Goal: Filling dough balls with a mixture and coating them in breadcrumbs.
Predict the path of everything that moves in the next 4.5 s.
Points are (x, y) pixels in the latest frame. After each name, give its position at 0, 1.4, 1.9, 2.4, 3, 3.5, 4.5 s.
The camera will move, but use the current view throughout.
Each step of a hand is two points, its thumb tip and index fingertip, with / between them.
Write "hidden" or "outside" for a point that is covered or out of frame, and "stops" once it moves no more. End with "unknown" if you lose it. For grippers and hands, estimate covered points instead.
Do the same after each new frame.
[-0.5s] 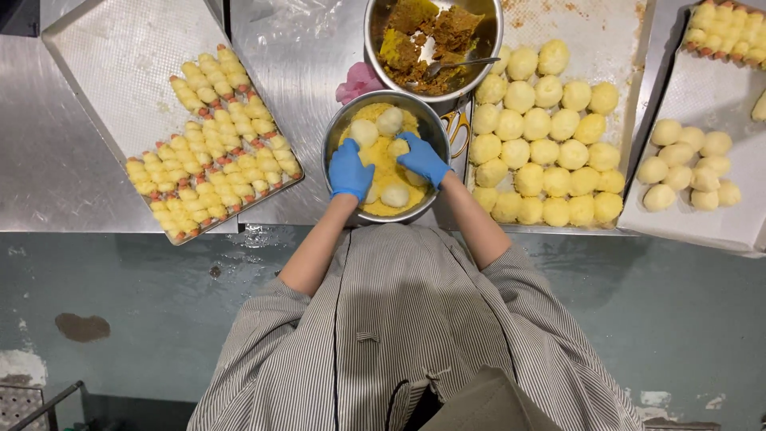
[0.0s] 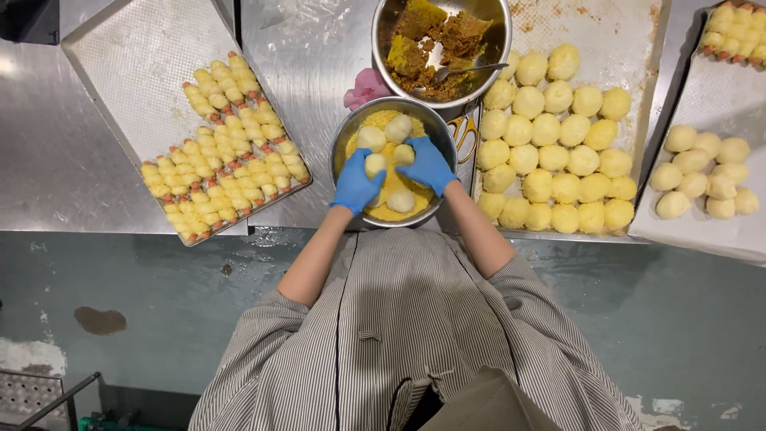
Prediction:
round dough ball: (403, 154) (399, 161) (467, 122) (586, 77) (582, 67) stops
round dough ball: (375, 164) (366, 170) (374, 171) (380, 166) (534, 102) (621, 85) (602, 66)
left hand: (383, 170)/(370, 154) (370, 180)/(358, 162) (379, 184)/(371, 164) (389, 175)/(373, 157) (438, 170)/(425, 133) (376, 167)/(364, 147) (378, 146)/(368, 124)
right hand: (399, 168)/(403, 142) (397, 173)/(408, 154) (467, 134)/(478, 111) (587, 81)/(608, 57) (520, 108)/(541, 88) (638, 72)/(674, 61) (397, 137)/(399, 119)

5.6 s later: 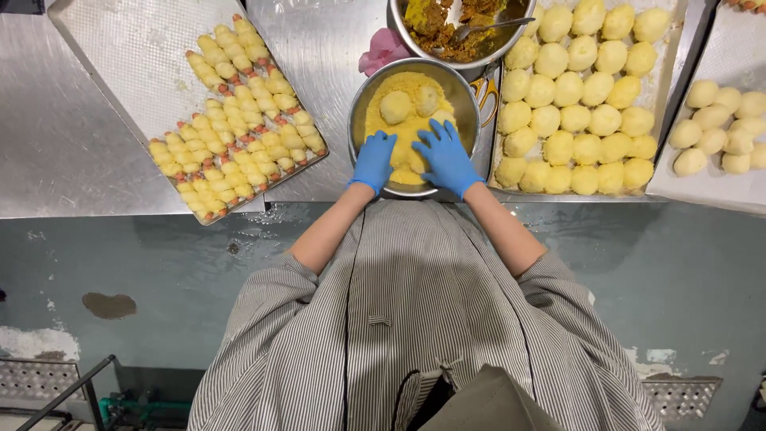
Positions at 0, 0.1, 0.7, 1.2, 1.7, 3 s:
round dough ball: (393, 153) (394, 149) (399, 150) (410, 148) (424, 152) (718, 199)
round dough ball: hidden hidden (443, 115) hidden hidden (737, 203)
left hand: (390, 166)/(394, 135) (392, 164)/(390, 127) (392, 158)/(395, 137) (397, 159)/(400, 130) (399, 159)/(401, 129) (648, 202)/(647, 182)
right hand: (423, 178)/(413, 147) (422, 169)/(412, 133) (430, 126)/(452, 93) (441, 129)/(442, 99) (444, 129)/(447, 110) (674, 204)/(682, 184)

